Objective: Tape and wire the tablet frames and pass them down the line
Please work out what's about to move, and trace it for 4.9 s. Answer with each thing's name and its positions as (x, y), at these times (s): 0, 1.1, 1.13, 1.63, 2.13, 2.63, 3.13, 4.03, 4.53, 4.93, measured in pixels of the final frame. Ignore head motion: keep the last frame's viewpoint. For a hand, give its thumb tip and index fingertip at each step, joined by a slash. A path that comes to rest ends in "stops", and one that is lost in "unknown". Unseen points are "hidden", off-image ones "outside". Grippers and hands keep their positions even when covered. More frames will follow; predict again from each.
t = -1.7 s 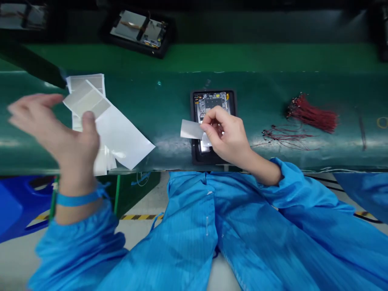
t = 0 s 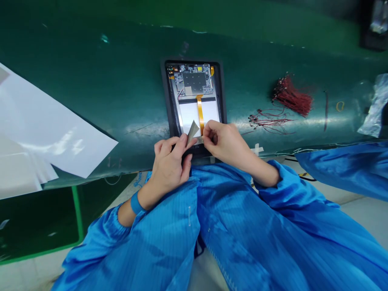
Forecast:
open tablet in black frame: (194, 107) (197, 107) (197, 107) (206, 109) (205, 106) (208, 104) (216, 101) (269, 7) outside outside
grey tape strip: (196, 141) (199, 140) (200, 140) (197, 141) (197, 141) (197, 141) (197, 141) (243, 36) outside outside
grey tape strip: (193, 130) (184, 124) (183, 126) (163, 123) outside (167, 2) outside hidden outside outside
left hand: (189, 157)/(189, 131) (189, 155)/(189, 130) (188, 155)/(188, 130) (174, 147)/(180, 122) (163, 76)/(147, 5) (170, 66)/(159, 37) (89, 48)/outside (88, 17)/outside (144, 47)/outside (134, 85)/(53, 5)
right hand: (206, 139)/(206, 141) (215, 146)/(205, 138) (216, 146)/(206, 138) (217, 150)/(206, 144) (217, 148)/(213, 144) (218, 148)/(214, 146) (219, 147)/(214, 146) (242, 62)/(236, 63) outside (194, 29)/(180, 39)

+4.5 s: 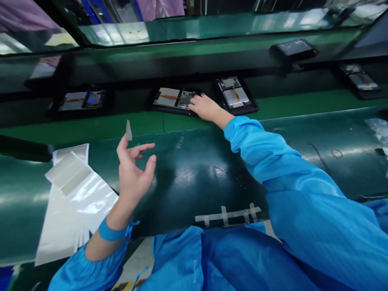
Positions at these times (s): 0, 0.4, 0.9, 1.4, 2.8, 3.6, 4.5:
open tablet in black frame: (176, 99) (165, 123) (195, 188) (177, 187) (177, 177) (181, 173) (185, 172)
grey tape strip: (129, 130) (117, 153) (164, 148) (172, 211) (187, 196) (189, 194) (187, 197)
left hand: (155, 157)/(132, 133) (147, 177)/(119, 158) (172, 178)/(161, 153) (152, 226)/(167, 215) (182, 210)/(187, 196) (189, 209)/(192, 193) (189, 211)/(195, 201)
right hand: (195, 107)/(192, 108) (182, 140)/(176, 142) (227, 195)/(234, 194) (184, 195)/(181, 185) (193, 193)/(193, 199) (206, 195)/(195, 191) (242, 177)/(240, 178)

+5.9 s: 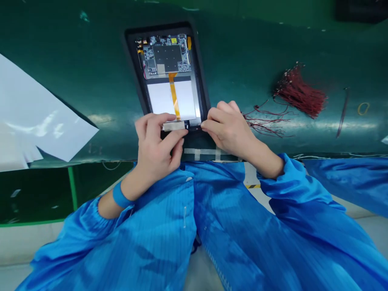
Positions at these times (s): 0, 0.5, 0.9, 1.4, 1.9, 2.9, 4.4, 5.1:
thin red wire: (196, 128) (190, 127) (189, 127) (188, 127) (187, 126) (187, 126) stops
left hand: (177, 139)/(182, 130) (173, 137)/(180, 129) (173, 141)/(184, 133) (176, 137)/(187, 133) (173, 137)/(180, 135) (176, 135)/(183, 133) (177, 135)/(188, 132) (177, 137)/(192, 134)
right hand: (202, 125)/(205, 131) (194, 127)/(199, 135) (192, 125)/(197, 133) (192, 125)/(196, 133) (193, 126)/(195, 133) (192, 126)/(195, 132) (189, 127)/(196, 133) (194, 124)/(194, 125)

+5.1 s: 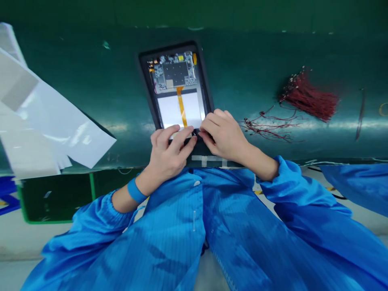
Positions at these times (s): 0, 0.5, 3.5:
left hand: (186, 144)/(199, 141) (153, 56)/(141, 60) (81, 31)/(79, 35)

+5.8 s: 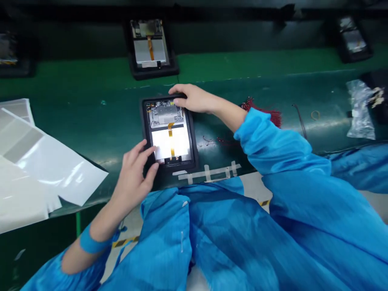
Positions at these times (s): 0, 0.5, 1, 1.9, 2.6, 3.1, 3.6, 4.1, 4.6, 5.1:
open tablet in black frame: (169, 133) (169, 136) (171, 134) (172, 135) (172, 138) (163, 141) stops
white backing sheet with tape strips: (45, 158) (45, 158) (45, 158) (45, 158) (45, 158) (67, 174) (56, 188) (37, 213) (31, 217) (61, 220)
thin red wire: hidden (201, 142) (183, 156) (184, 160) (186, 160) hidden hidden hidden hidden hidden
left hand: (156, 163)/(155, 148) (176, 154)/(181, 151) (173, 157)/(175, 155) (171, 174)/(182, 167) (128, 183)/(121, 167) (106, 202)/(100, 192) outside/(23, 193) (31, 228)/outside (24, 230)/outside (50, 214)/(50, 205)
right hand: (178, 103)/(174, 100) (203, 140)/(201, 145) (189, 152)/(190, 155) (188, 163)/(188, 164) (188, 158)/(186, 156) (79, 171)/(80, 146) unknown

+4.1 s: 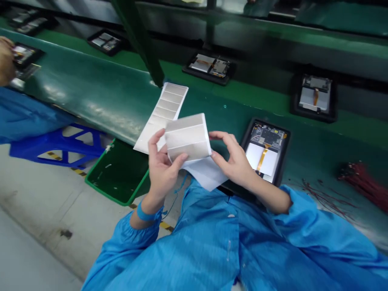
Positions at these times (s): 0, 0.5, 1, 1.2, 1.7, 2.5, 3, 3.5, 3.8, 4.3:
white backing sheet with tape strips: (193, 150) (194, 150) (204, 162) (205, 162) (212, 167) (215, 170) (185, 143) (202, 132) stops
grey tape strip: hidden hidden hidden hidden hidden hidden (274, 146) (268, 176) (262, 177) (273, 170)
left hand: (191, 156)/(165, 132) (189, 155)/(176, 134) (198, 155)/(193, 149) (197, 152)/(192, 151) (204, 148)/(195, 151) (210, 149)/(201, 151) (182, 118)/(178, 111) (222, 158)/(221, 145) (251, 177)/(253, 169) (242, 165)/(242, 161)
right hand: (211, 154)/(209, 137) (212, 157)/(211, 140) (220, 148)/(214, 152) (221, 147)/(212, 145) (223, 155)/(211, 147) (227, 155)/(218, 155) (293, 142)/(289, 145) (274, 173)/(276, 175) (268, 176)/(270, 172) (278, 172)/(282, 165)

